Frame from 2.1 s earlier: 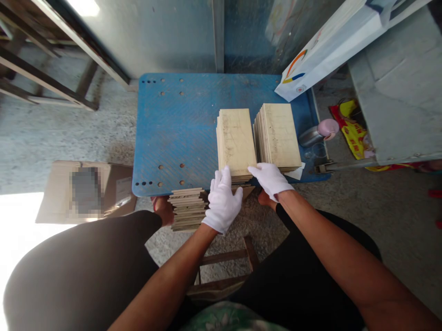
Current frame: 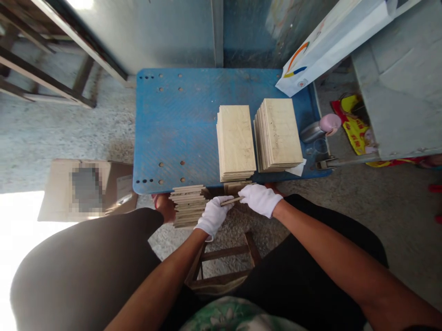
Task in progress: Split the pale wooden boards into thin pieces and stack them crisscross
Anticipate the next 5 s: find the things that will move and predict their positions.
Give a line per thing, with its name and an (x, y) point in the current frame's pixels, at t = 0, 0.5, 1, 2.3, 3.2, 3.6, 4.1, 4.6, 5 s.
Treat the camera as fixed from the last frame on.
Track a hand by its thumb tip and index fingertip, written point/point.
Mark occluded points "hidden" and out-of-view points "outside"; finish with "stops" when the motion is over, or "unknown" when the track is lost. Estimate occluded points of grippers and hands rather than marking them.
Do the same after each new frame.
pale wooden board: (231, 200) (236, 195) (233, 190) hidden hidden hidden hidden hidden hidden
pale wooden board: (237, 138) (237, 138) (237, 138) (247, 143) (193, 180) (233, 194) (234, 198) (236, 194) hidden
left hand: (233, 204)/(233, 198) (230, 197)/(228, 190) (225, 187)/(226, 184) (235, 188)/(226, 171) unknown
right hand: (241, 202)/(240, 201) (243, 197)/(243, 195) (241, 183)/(246, 188) (246, 166)/(250, 173) (223, 212)/(226, 201) (243, 196)/(246, 191) (243, 198)/(241, 195) (244, 194)/(244, 193) (249, 171)/(251, 171)

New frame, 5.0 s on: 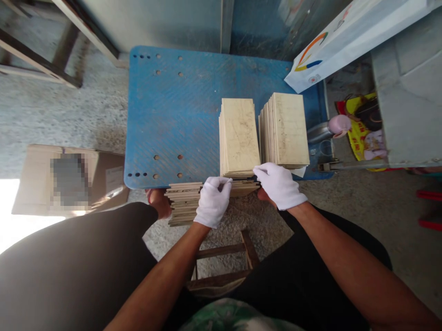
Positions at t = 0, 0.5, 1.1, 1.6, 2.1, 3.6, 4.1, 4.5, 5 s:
pale wooden board: (240, 134) (240, 134) (242, 132) (214, 154) (229, 178) (235, 188) hidden hidden hidden
left hand: (229, 181)/(228, 182) (235, 182)/(227, 165) (234, 181)/(224, 167) (199, 150)/(199, 146) (227, 172)/(228, 167) (228, 188)/(230, 188) (230, 178)/(224, 166) (238, 184)/(226, 168) (233, 178)/(224, 169)
right hand: (254, 171)/(255, 171) (252, 165)/(256, 166) (248, 161)/(253, 165) (228, 188)/(233, 190) (240, 187)/(240, 178) (243, 186)/(247, 191) (253, 169)/(255, 167) (251, 165)/(255, 170) (244, 164)/(252, 168)

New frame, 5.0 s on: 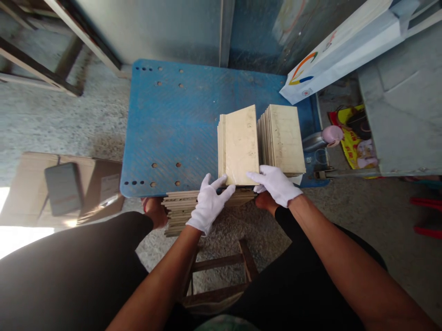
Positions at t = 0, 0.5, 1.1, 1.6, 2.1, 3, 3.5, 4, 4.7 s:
pale wooden board: (242, 147) (194, 179) (243, 192) (229, 208) (228, 205) hidden hidden hidden hidden
pale wooden board: hidden (236, 148) (236, 148) (236, 148) (236, 148) (237, 148) (237, 146) (230, 157) (241, 193)
left hand: (232, 187)/(223, 177) (188, 161)/(193, 157) (243, 200)/(240, 195) (231, 213)/(233, 206) (225, 206)/(225, 202) (227, 187)/(224, 174) (238, 198)/(234, 179) (217, 168)/(209, 163) (238, 195)/(237, 187)
right hand: (242, 173)/(250, 177) (222, 224)/(226, 218) (250, 195)/(253, 194) (242, 211)/(244, 209) (241, 208)/(243, 208) (247, 180)/(252, 184) (248, 170)/(255, 176) (241, 179)/(250, 183) (247, 189)/(245, 177)

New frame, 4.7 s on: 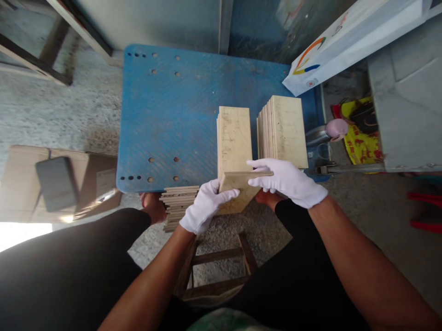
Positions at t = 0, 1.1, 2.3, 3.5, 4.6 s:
pale wooden board: (242, 188) (234, 201) hidden hidden hidden
pale wooden board: (235, 140) (235, 140) (236, 141) (229, 153) (241, 199)
left hand: (239, 191)/(237, 183) (226, 204)/(227, 201) (230, 186)/(224, 168) (217, 165)/(205, 157) (245, 206)/(242, 201)
right hand: (248, 185)/(246, 172) (241, 204)/(241, 199) (245, 175)/(247, 171) (238, 178)/(245, 180) (250, 203)/(254, 200)

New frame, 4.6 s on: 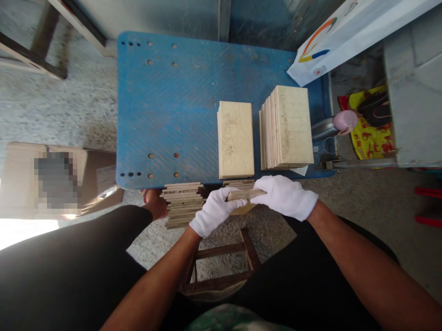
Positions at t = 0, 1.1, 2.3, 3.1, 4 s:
pale wooden board: (243, 197) (232, 203) hidden hidden hidden
pale wooden board: (237, 138) (237, 138) (240, 137) (197, 180) (250, 215)
left hand: (247, 204)/(244, 198) (224, 192)/(225, 189) (237, 188)/(227, 167) (176, 152)/(182, 148) (250, 220)/(254, 215)
right hand: (252, 201)/(256, 197) (239, 206)/(243, 202) (249, 160)/(251, 165) (222, 220)/(227, 213) (257, 219)/(257, 218)

